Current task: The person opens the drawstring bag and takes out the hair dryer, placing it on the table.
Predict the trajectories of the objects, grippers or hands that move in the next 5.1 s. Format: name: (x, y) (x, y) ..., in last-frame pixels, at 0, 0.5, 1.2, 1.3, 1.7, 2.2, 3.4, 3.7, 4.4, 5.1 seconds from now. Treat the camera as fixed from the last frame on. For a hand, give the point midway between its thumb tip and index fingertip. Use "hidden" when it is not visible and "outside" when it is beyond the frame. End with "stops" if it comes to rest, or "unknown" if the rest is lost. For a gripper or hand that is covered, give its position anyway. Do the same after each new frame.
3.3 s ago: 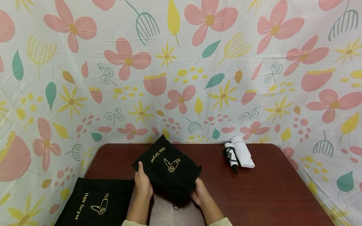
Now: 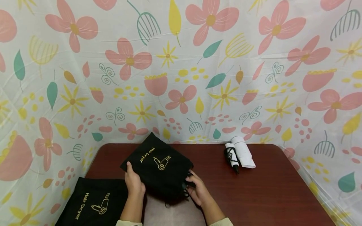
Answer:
black drawstring hair dryer bag: (158, 168) (157, 168) (155, 168) (155, 168) (154, 169) (153, 169) (150, 171) (150, 170) (152, 167) (152, 165)
dark green hair dryer: (184, 186) (183, 187) (181, 188) (181, 188) (182, 189) (182, 189) (182, 183) (182, 182) (182, 179) (182, 176)
left hand: (135, 160) (133, 160) (130, 161) (130, 161) (127, 162) (126, 163) (125, 162) (121, 163) (127, 158) (163, 168)
right hand: (190, 173) (190, 174) (192, 176) (192, 176) (193, 174) (193, 174) (196, 172) (196, 171) (197, 169) (199, 168)

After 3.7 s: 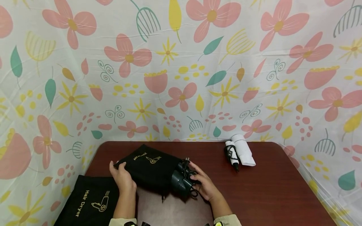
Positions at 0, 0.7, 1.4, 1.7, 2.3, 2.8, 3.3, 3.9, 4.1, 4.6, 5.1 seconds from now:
black drawstring hair dryer bag: (150, 168) (152, 164) (152, 163) (153, 161) (152, 161) (151, 161) (152, 162) (154, 162) (154, 162) (152, 161) (150, 160)
dark green hair dryer: (182, 180) (182, 176) (182, 173) (183, 172) (184, 171) (187, 170) (192, 169) (200, 166) (201, 166) (204, 166) (205, 164)
left hand: (121, 161) (127, 156) (163, 166) (166, 170) (168, 169) (165, 165) (170, 168) (171, 172) (171, 171) (170, 168) (171, 167)
right hand: (196, 169) (197, 167) (199, 166) (200, 165) (203, 164) (207, 166) (215, 165) (222, 164) (223, 164) stops

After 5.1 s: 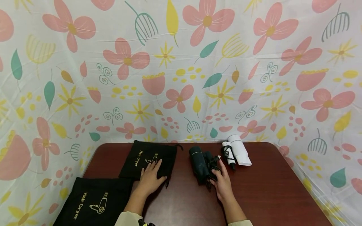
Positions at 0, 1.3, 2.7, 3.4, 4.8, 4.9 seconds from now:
black drawstring hair dryer bag: (148, 161) (146, 160) (136, 159) (129, 159) (117, 160) (116, 160)
dark green hair dryer: (202, 164) (201, 160) (202, 155) (202, 153) stops
left hand: (169, 168) (168, 164) (154, 165) (148, 164) (136, 164) (135, 164)
right hand: (222, 164) (221, 160) (223, 157) stops

